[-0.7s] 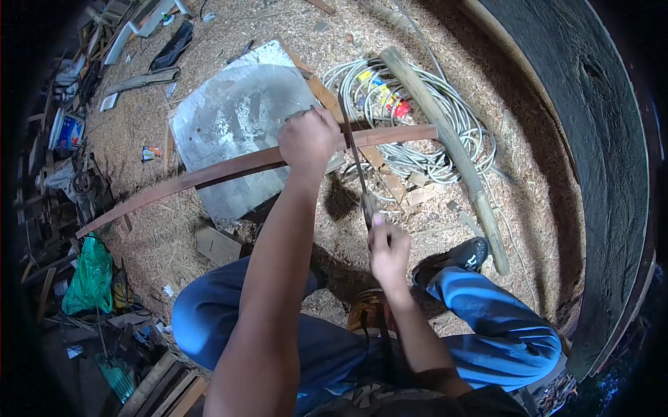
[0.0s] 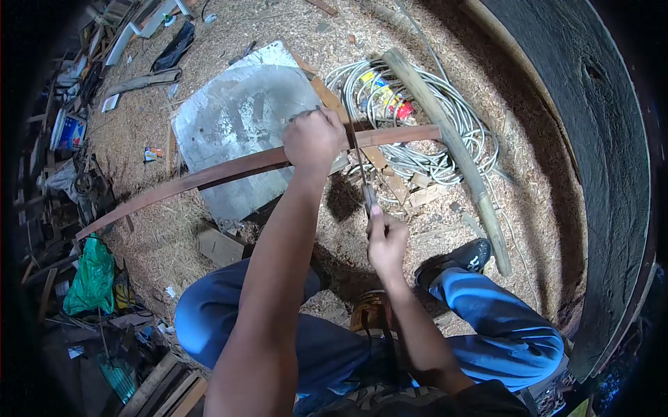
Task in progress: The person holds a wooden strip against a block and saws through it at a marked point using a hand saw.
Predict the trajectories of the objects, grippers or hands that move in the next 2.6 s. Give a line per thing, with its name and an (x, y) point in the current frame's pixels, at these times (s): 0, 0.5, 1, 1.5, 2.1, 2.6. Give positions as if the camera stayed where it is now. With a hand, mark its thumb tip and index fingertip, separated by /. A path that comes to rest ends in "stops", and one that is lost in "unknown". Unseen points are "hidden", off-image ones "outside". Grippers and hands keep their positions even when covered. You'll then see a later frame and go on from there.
hand saw: (360, 165) (361, 163) (363, 174) (369, 199) (366, 179) (375, 170)
right hand: (378, 211)/(374, 237) (377, 204)/(373, 231) (381, 217)/(376, 244) (386, 245)/(381, 268) (383, 220)/(379, 248) (409, 228)/(392, 225)

